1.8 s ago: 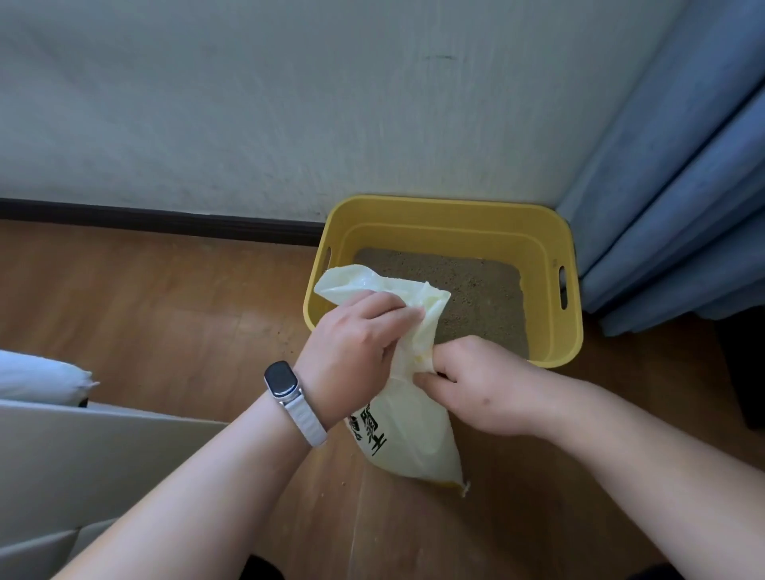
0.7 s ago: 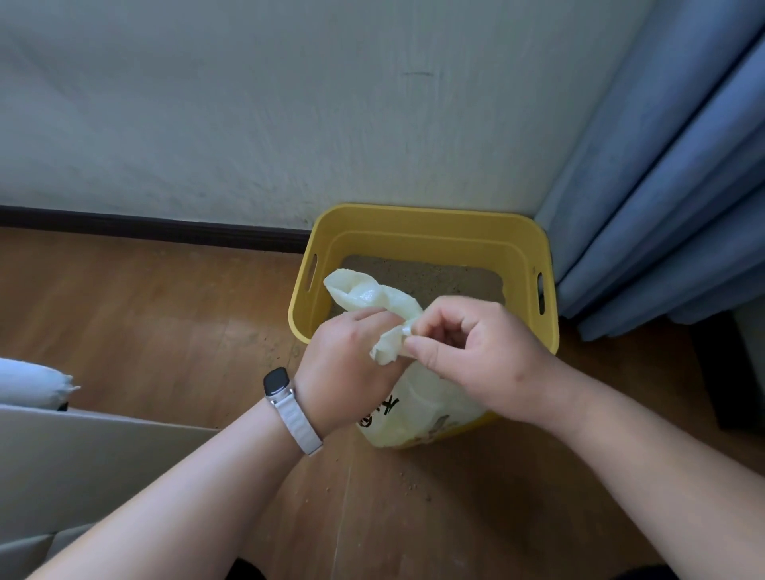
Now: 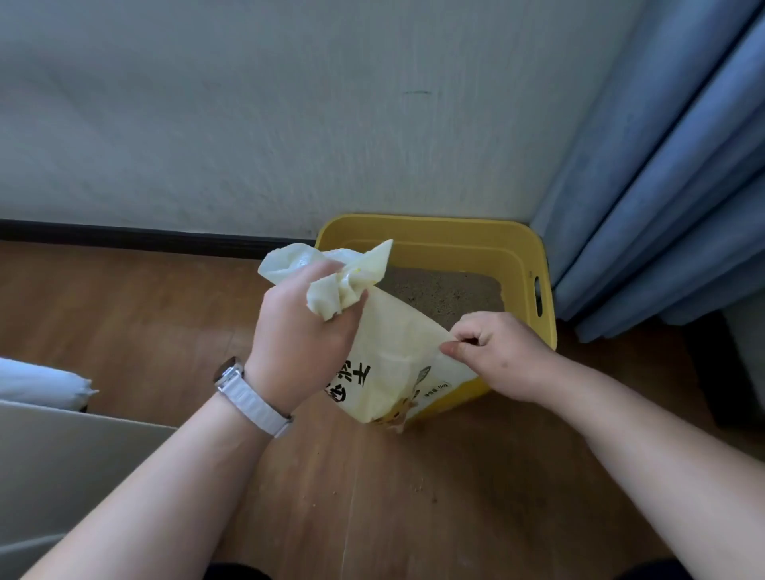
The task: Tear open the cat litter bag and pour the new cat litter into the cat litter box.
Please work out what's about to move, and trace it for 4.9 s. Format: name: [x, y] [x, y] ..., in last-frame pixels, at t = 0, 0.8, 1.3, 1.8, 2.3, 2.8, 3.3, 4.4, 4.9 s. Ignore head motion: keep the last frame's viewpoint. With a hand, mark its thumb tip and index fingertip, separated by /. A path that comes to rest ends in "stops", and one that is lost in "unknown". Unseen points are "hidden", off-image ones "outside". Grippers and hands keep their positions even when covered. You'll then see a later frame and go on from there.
cream and yellow cat litter bag: [388, 347] [430, 371] [407, 342] [416, 346] [403, 306] [410, 326] [395, 316] [413, 315] [506, 292]
left hand: [357, 285]/[351, 281] [443, 369]/[431, 328] [405, 319]/[386, 312] [428, 324]/[388, 287] [441, 318]/[407, 296] [405, 283]/[394, 246] [377, 269]/[359, 227] [374, 261]/[359, 199] [523, 287]/[470, 224]
right hand: [440, 341]/[470, 360] [435, 332]/[453, 361] [469, 322]/[469, 285] [443, 310]/[485, 341] [412, 294]/[437, 328] [451, 266]/[439, 287] [455, 326]/[457, 312] [469, 316]/[484, 303] [548, 274]/[569, 267]

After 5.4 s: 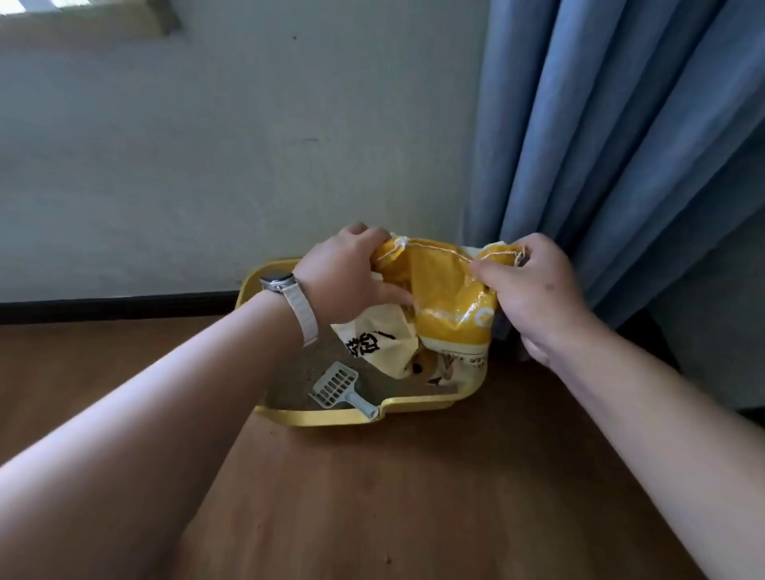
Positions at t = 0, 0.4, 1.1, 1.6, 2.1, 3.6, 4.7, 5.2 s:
cream and yellow cat litter bag: [421, 313] [427, 294] [445, 276] [475, 276] [478, 274] [477, 273] [504, 337] [508, 339]
left hand: [418, 293]/[393, 232] [401, 234]/[377, 251] [405, 239]/[376, 266] [424, 261]/[410, 276] [425, 261]/[416, 277] [415, 247]/[400, 268] [503, 269]/[485, 279] [518, 273]/[512, 255]
right hand: [471, 258]/[492, 256] [475, 224]/[492, 210] [488, 187]/[505, 170] [501, 185]/[520, 172] [503, 178]/[524, 166] [545, 186]/[555, 171] [517, 297]/[528, 311] [497, 291]/[496, 276]

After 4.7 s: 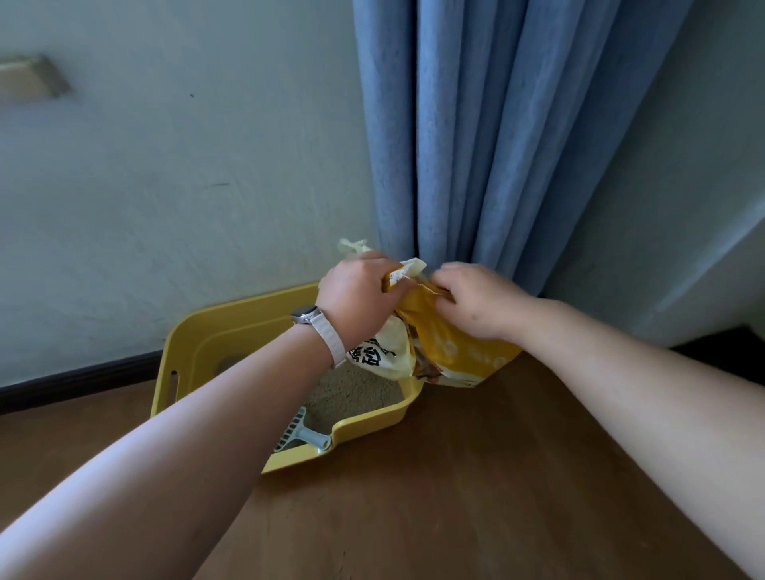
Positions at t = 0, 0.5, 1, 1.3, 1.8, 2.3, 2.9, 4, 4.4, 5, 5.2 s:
cream and yellow cat litter bag: [424, 332] [427, 334] [424, 330] [424, 333] [444, 339] [421, 349] [468, 359] [490, 327] [490, 309] [485, 221] [480, 158]
left hand: [411, 273]/[399, 286] [424, 274]/[417, 260] [381, 287]/[384, 256] [379, 275]/[383, 270] [400, 273]/[404, 274] [396, 295]/[385, 270] [432, 287]/[423, 288] [395, 280]/[391, 275] [419, 243]/[417, 230] [348, 56]/[351, 75] outside
right hand: [429, 296]/[439, 306] [410, 293]/[408, 281] [503, 293]/[511, 302] [510, 291]/[511, 287] [500, 318]/[508, 285] [394, 292]/[414, 301] [454, 308]/[467, 293] [506, 228]/[503, 230] [520, 204]/[507, 202] [634, 49]/[602, 74] outside/[677, 22]

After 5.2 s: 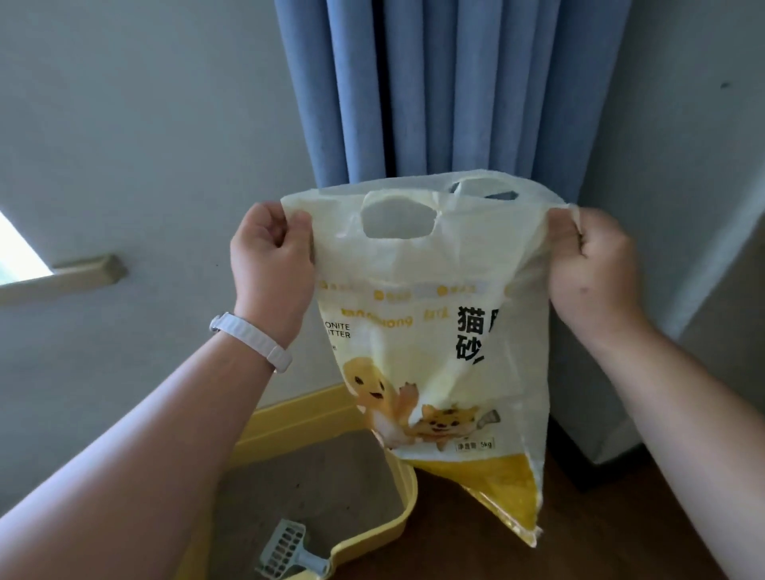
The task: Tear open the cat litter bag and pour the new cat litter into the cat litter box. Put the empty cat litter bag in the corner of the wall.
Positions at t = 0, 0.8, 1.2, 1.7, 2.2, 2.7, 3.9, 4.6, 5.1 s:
cream and yellow cat litter bag: [433, 335] [46, 395] outside outside outside outside stops
left hand: [300, 211]/[302, 224] outside outside outside outside outside [277, 553]/[260, 511] outside outside
right hand: [560, 209]/[553, 244] [82, 229]/[158, 269] outside outside [38, 422]/[41, 430] [64, 441]/[76, 415] [310, 517]/[302, 493] outside outside

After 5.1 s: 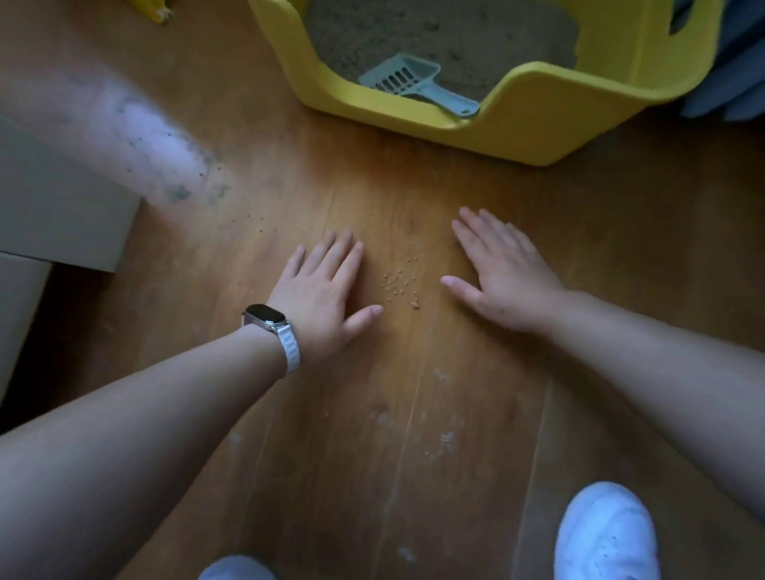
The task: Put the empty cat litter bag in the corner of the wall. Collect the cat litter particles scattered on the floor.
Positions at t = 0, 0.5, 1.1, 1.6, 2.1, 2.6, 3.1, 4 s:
small bunch of cat litter granules: [400, 287] [412, 298] [402, 293] [412, 298] [413, 300] [412, 296] stops
left hand: [380, 303]/[360, 237] [412, 327]/[411, 251] [355, 315]/[321, 244] [423, 367]/[407, 295] [416, 338]/[410, 261] [399, 345]/[389, 274] [403, 353]/[400, 289] [293, 229]/[351, 235]
right hand: [445, 276]/[456, 217] [419, 311]/[428, 248] [429, 267]/[438, 208] [425, 334]/[420, 273] [406, 355]/[421, 292] [417, 390]/[408, 340] [408, 360]/[405, 312] [403, 302]/[413, 278]

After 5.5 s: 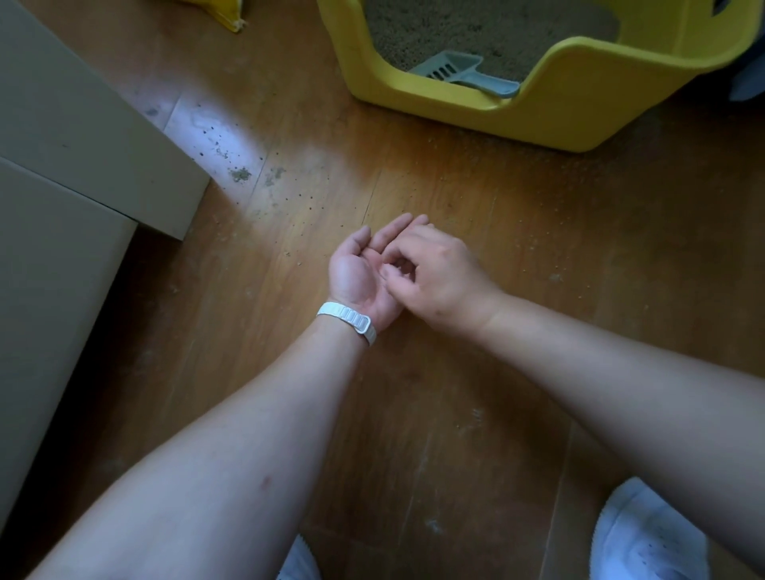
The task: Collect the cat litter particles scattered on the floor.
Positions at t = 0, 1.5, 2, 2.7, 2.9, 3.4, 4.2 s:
small bunch of cat litter granules: [382, 269] [368, 276] [374, 279] [358, 279] [357, 284] [367, 287] [372, 288]
left hand: [371, 232]/[416, 225] [363, 245]/[401, 232] [369, 248]/[408, 242] [355, 248]/[393, 236] [355, 252]/[395, 239] [367, 254]/[406, 244] [369, 257]/[408, 247]
right hand: [389, 267]/[389, 264] [447, 255]/[450, 257] [428, 258]/[426, 257] [449, 261]/[447, 244] [467, 276]/[469, 257] [453, 262]/[450, 257] [455, 260]/[458, 261]

